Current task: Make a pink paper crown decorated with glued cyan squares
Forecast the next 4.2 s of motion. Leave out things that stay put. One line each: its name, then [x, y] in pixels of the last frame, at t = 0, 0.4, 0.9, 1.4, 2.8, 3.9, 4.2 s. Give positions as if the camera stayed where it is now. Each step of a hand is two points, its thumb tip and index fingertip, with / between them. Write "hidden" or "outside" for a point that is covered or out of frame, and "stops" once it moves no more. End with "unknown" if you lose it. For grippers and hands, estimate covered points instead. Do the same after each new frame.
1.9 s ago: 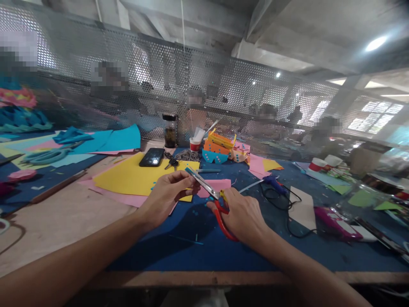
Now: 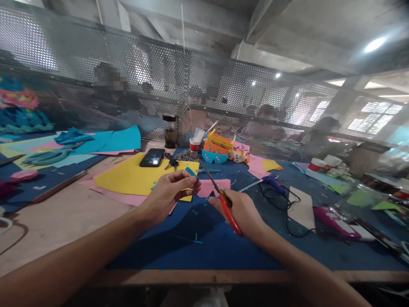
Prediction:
red and yellow handled scissors: [223, 200] [235, 179] [240, 171] [235, 174] [239, 177] stops
small cyan paper strip: [190, 172] [194, 175] [197, 180] [199, 182] [207, 188] [207, 193] [203, 185]
left hand: [197, 178]/[193, 182] [200, 181]/[196, 186] [203, 187]/[199, 191] [204, 187]/[201, 192] [208, 194]/[205, 199] [207, 194]/[204, 198] [204, 188]/[201, 192]
right hand: [211, 199]/[223, 207] [227, 181]/[239, 187] [238, 173]/[243, 171] [238, 175]/[239, 172] [208, 179]/[208, 185] [207, 184]/[209, 189] [209, 187]/[206, 184]

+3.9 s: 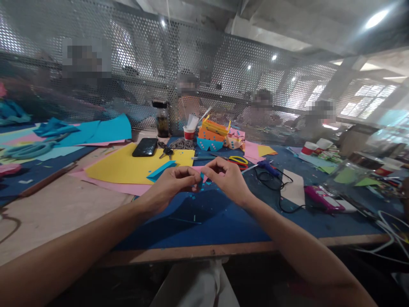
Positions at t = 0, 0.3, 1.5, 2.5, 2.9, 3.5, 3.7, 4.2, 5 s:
small cyan paper strip: [203, 177] [198, 170] [197, 170] [197, 171] [197, 171] [197, 171] [195, 176] [200, 175] [199, 178]
left hand: [202, 178]/[200, 182] [199, 172]/[196, 176] [197, 170]/[196, 174] [199, 171]/[198, 174] [200, 172]/[197, 176] [199, 171]/[197, 174] [199, 171]/[197, 175] [201, 175]/[200, 178] [200, 173]/[198, 179]
right hand: [202, 169]/[205, 173] [205, 171]/[201, 168] [197, 180]/[197, 179] [199, 177]/[201, 175] [199, 176]/[201, 175] [198, 178]/[199, 176] [199, 178]/[199, 173] [202, 171]/[204, 173] [201, 175]/[202, 175]

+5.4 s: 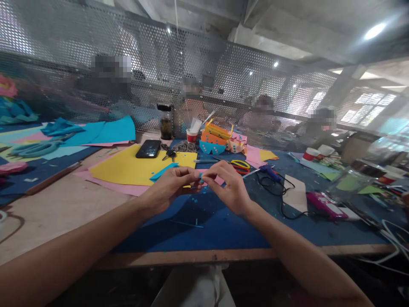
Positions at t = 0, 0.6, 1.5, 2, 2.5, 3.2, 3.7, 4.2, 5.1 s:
right hand: [204, 179]/[203, 179] [208, 172]/[209, 175] stops

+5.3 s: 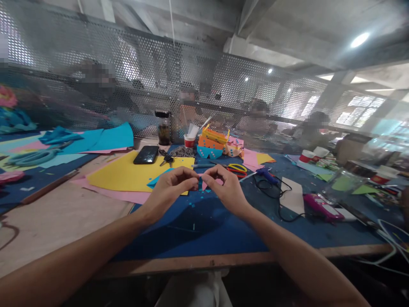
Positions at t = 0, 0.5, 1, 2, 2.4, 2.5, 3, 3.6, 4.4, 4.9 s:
left hand: [198, 179]/[199, 180] [201, 182]/[200, 186] [201, 183]/[199, 188] [198, 179]/[195, 184] stops
right hand: [204, 176]/[205, 180] [203, 177]/[204, 180] [203, 177]/[204, 180] [199, 187]/[195, 184] [198, 187]/[198, 186] [199, 186]/[199, 186] [199, 185]/[200, 184] [199, 184]/[201, 183] stops

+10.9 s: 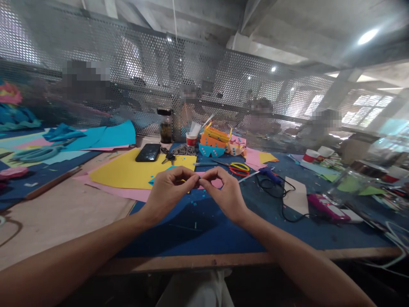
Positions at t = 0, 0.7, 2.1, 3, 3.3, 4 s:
left hand: [200, 177]/[199, 180] [200, 178]/[198, 181] [194, 169]/[198, 176] [199, 176]/[198, 183] stops

